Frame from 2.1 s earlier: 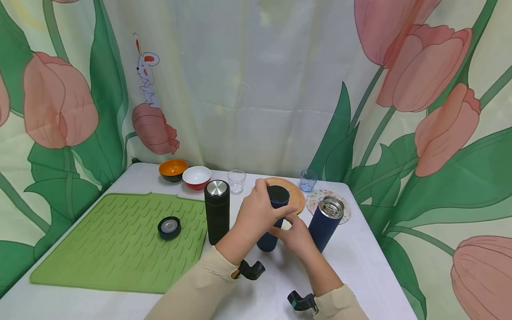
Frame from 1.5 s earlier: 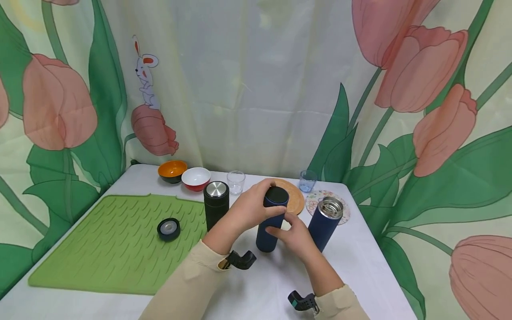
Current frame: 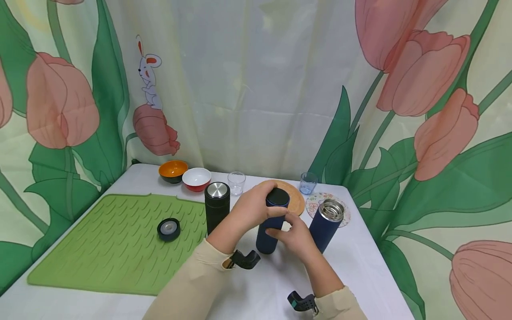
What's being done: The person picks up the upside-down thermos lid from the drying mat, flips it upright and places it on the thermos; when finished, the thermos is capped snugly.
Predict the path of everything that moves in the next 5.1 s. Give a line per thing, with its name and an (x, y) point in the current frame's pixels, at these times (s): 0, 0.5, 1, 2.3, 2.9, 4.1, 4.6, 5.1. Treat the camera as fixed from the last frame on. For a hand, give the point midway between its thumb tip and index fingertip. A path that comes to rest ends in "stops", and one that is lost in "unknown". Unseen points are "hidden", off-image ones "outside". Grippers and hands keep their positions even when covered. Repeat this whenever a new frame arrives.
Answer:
navy thermos lid with silver top: (169, 229) (169, 229) (169, 229) (169, 229) (169, 229) (175, 234) (203, 251) (250, 254)
left hand: (286, 199) (284, 196) (285, 197) (285, 198) (229, 220) (176, 236) (209, 256) (254, 261)
right hand: (272, 222) (273, 221) (271, 221) (271, 222) (280, 246) (288, 261) (287, 255) (284, 249)

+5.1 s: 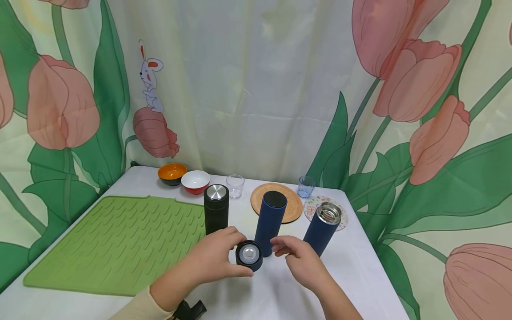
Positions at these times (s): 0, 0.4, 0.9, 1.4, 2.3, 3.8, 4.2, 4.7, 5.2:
navy thermos lid with silver top: (249, 255) (256, 251) (261, 249) (259, 253) (261, 245) (266, 250) (264, 249) (275, 250) (331, 220)
left hand: (252, 263) (259, 257) (265, 253) (258, 249) (265, 246) (272, 253) (270, 252) (283, 252) (339, 221)
right hand: (282, 251) (263, 257) (265, 253) (268, 252) (272, 246) (274, 250) (342, 217) (325, 233) (324, 233)

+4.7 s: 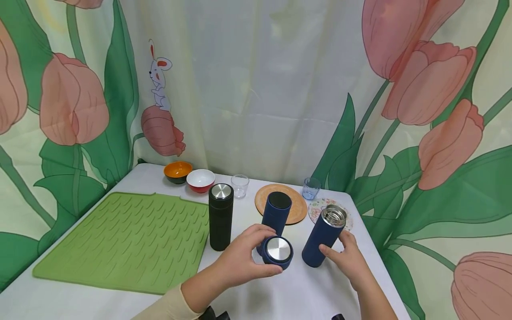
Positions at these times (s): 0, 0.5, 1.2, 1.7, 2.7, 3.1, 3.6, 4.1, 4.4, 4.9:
navy thermos lid with silver top: (278, 252) (336, 223) (338, 210) stops
left hand: (286, 254) (344, 224) (347, 212) (344, 211) stops

